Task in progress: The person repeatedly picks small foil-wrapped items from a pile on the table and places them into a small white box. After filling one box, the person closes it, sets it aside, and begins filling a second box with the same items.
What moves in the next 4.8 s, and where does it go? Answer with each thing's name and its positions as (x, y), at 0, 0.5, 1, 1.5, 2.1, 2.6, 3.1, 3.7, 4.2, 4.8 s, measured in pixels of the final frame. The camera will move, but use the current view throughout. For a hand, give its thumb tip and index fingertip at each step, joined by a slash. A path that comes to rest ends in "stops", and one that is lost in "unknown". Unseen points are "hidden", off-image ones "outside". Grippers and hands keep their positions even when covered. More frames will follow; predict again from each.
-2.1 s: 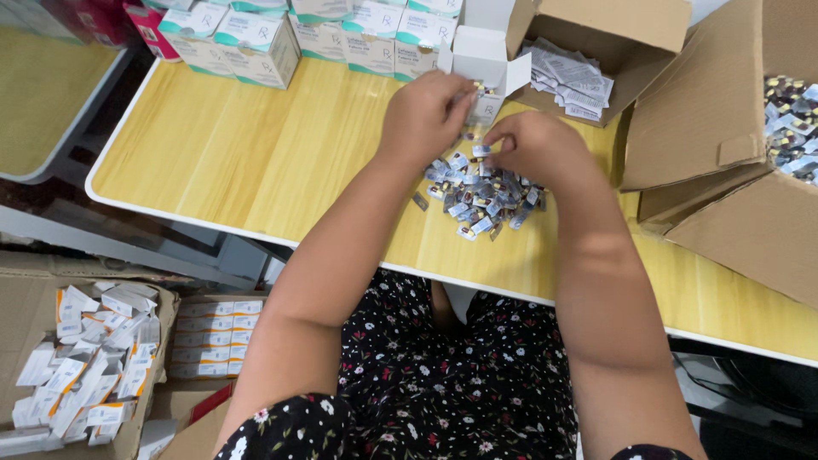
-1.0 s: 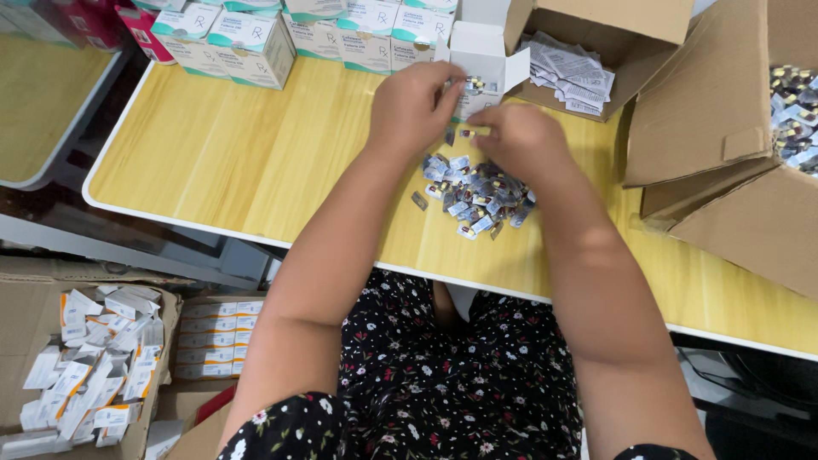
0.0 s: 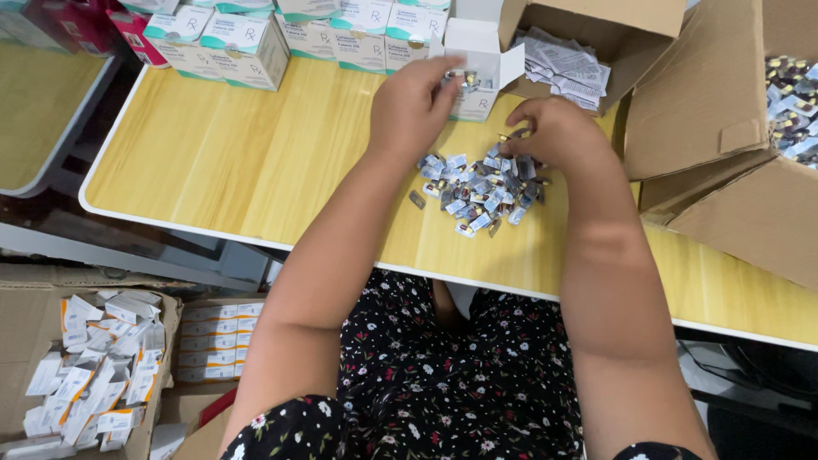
left hand: (461, 83)/(459, 64) (421, 183)/(430, 151) (434, 172)/(436, 156) (433, 170)/(435, 163) (466, 38)/(470, 18) (473, 30)/(471, 21) (445, 51)/(451, 45) (431, 171)/(432, 149) (453, 88)/(453, 75) (426, 178)/(432, 157)
right hand: (504, 154)/(512, 125) (483, 116)/(482, 112) (489, 157)/(480, 138) (490, 107)/(489, 106) (532, 60)/(538, 60) (549, 52)/(554, 51) (530, 64)/(534, 61) (485, 153)/(474, 138) (471, 142)/(471, 127) (469, 154)/(465, 147)

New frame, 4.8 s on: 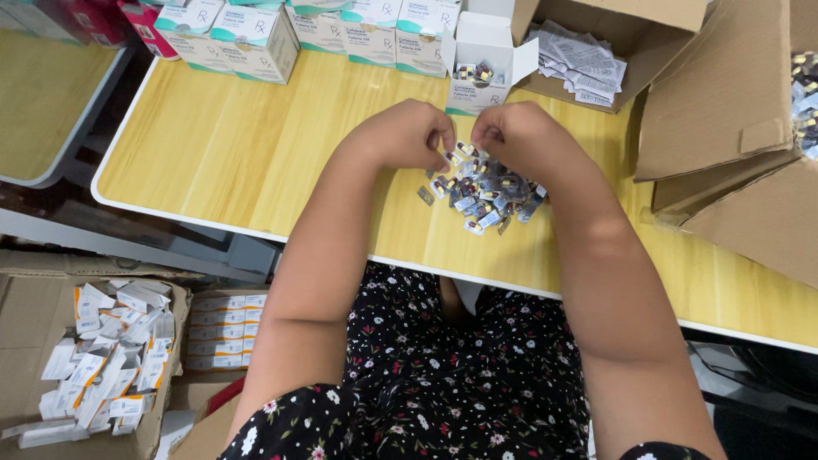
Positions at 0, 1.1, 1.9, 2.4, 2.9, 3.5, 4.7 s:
left hand: (438, 170)/(445, 149) (455, 102)/(463, 90) (471, 94)/(470, 81) (454, 160)/(470, 146) (461, 172)/(470, 159) (482, 170)/(490, 129) (486, 65)/(486, 31)
right hand: (482, 146)/(478, 138) (476, 156)/(474, 147) (520, 68)/(529, 58) (493, 151)/(486, 140) (529, 69)/(551, 19) (556, 175)/(559, 143) (504, 152)/(508, 139)

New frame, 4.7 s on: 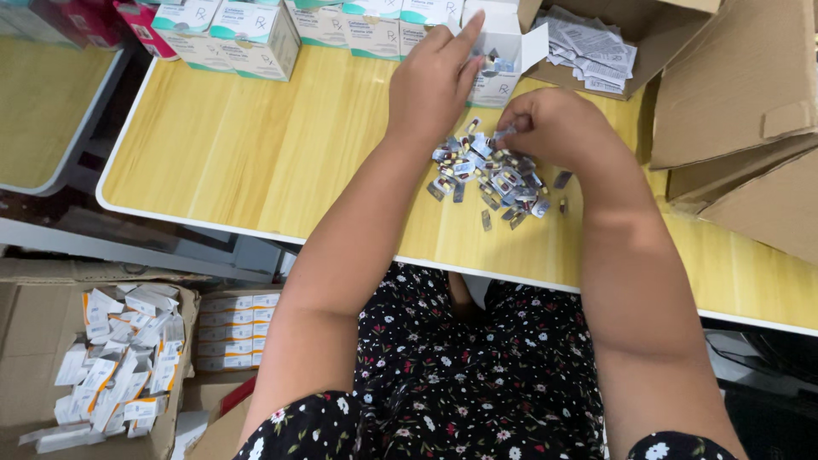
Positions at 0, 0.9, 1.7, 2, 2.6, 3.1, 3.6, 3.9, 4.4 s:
small foil-wrapped capsule: hidden hidden hidden hidden hidden (499, 121) (499, 121) (499, 119) (518, 30)
left hand: (481, 59)/(480, 25) (437, 161)/(431, 140) (479, 75)/(471, 56) (463, 109)/(466, 95) (466, 137)/(463, 129) (465, 80)/(469, 62) (452, 157)/(461, 138) (450, 154)/(450, 144) (452, 151)/(458, 143)
right hand: (502, 147)/(505, 134) (480, 148)/(482, 133) (520, 135)/(506, 122) (530, 137)/(520, 130) (527, 157)/(518, 134) (527, 146)/(518, 136) (530, 70)/(533, 63) (513, 118)/(504, 109) (526, 59)/(534, 32)

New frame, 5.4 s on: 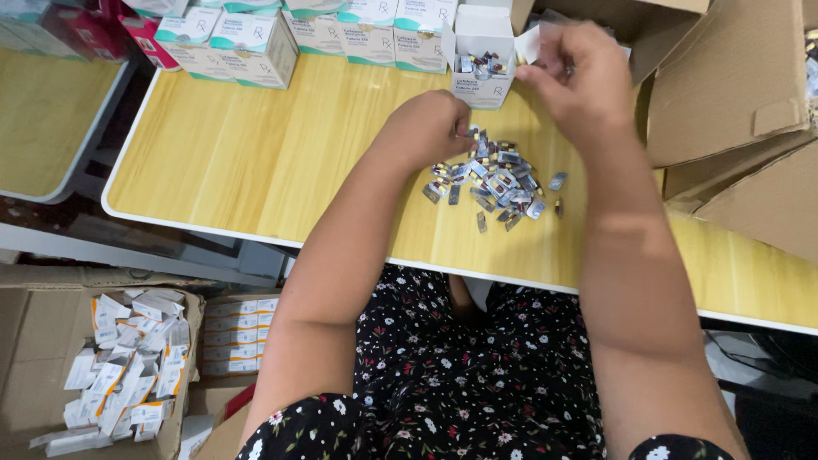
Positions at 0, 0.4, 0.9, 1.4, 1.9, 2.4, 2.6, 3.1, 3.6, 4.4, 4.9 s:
small foil-wrapped capsule: hidden (432, 153) (432, 153) (444, 151) (461, 69) hidden hidden hidden hidden hidden hidden
left hand: (468, 150)/(456, 135) (469, 91)/(467, 84) (426, 160)/(418, 137) (435, 153)/(428, 146) (469, 74)/(469, 60) (465, 158)/(458, 133) (463, 149)/(452, 129) (459, 74)/(454, 60) (463, 161)/(467, 142) (466, 143)/(468, 134) (461, 112)/(457, 96)
right hand: (515, 83)/(537, 51) (498, 133)/(498, 111) (485, 158)/(491, 142) (504, 89)/(512, 65) (491, 149)/(494, 138) (496, 85)/(509, 69) (483, 130)/(492, 113) (479, 96)/(492, 97) (501, 157)/(498, 136) (508, 93)/(514, 78) (491, 135)/(486, 127)

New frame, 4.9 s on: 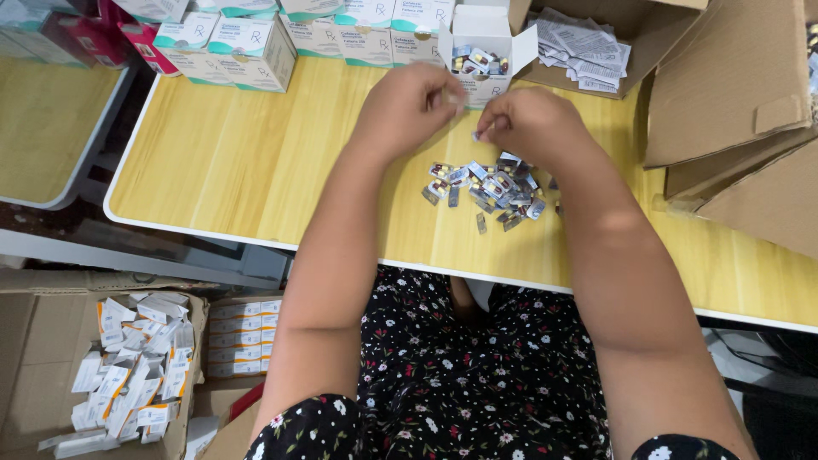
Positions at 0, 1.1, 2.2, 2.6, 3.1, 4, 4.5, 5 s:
left hand: (457, 114)/(453, 99) (464, 133)/(465, 126) (449, 137)/(443, 133) (448, 157)/(439, 148) (439, 151)/(443, 144) (442, 51)/(446, 41) (454, 142)/(452, 123) (453, 151)/(450, 141)
right hand: (487, 137)/(482, 129) (502, 155)/(504, 140) (497, 138)/(489, 128) (504, 71)/(509, 54) (475, 132)/(473, 125) (461, 149)/(464, 142) (495, 108)/(494, 103) (487, 165)/(480, 146)

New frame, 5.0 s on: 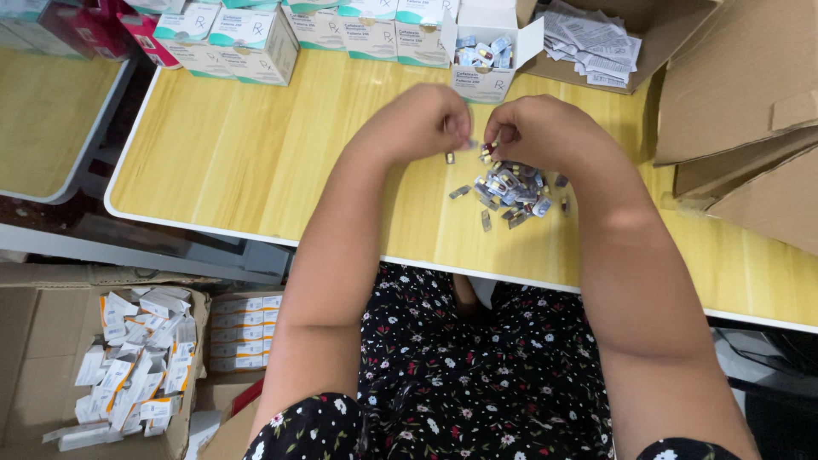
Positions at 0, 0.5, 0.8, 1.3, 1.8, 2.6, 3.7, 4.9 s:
small foil-wrapped capsule: (450, 157) (450, 157) (456, 157) (463, 50) hidden hidden hidden hidden
left hand: (464, 145)/(461, 135) (460, 117)/(464, 96) (448, 171)/(456, 149) (466, 68)/(464, 28) (463, 77)/(460, 45) (477, 179)/(484, 163) (463, 195)/(466, 168) (482, 120)/(480, 111)
right hand: (497, 160)/(491, 141) (497, 166)/(493, 152) (508, 76)/(516, 60) (493, 160)/(490, 144) (493, 134)/(490, 126) (532, 150)/(531, 138) (509, 109)/(504, 106) (521, 70)/(547, 32)

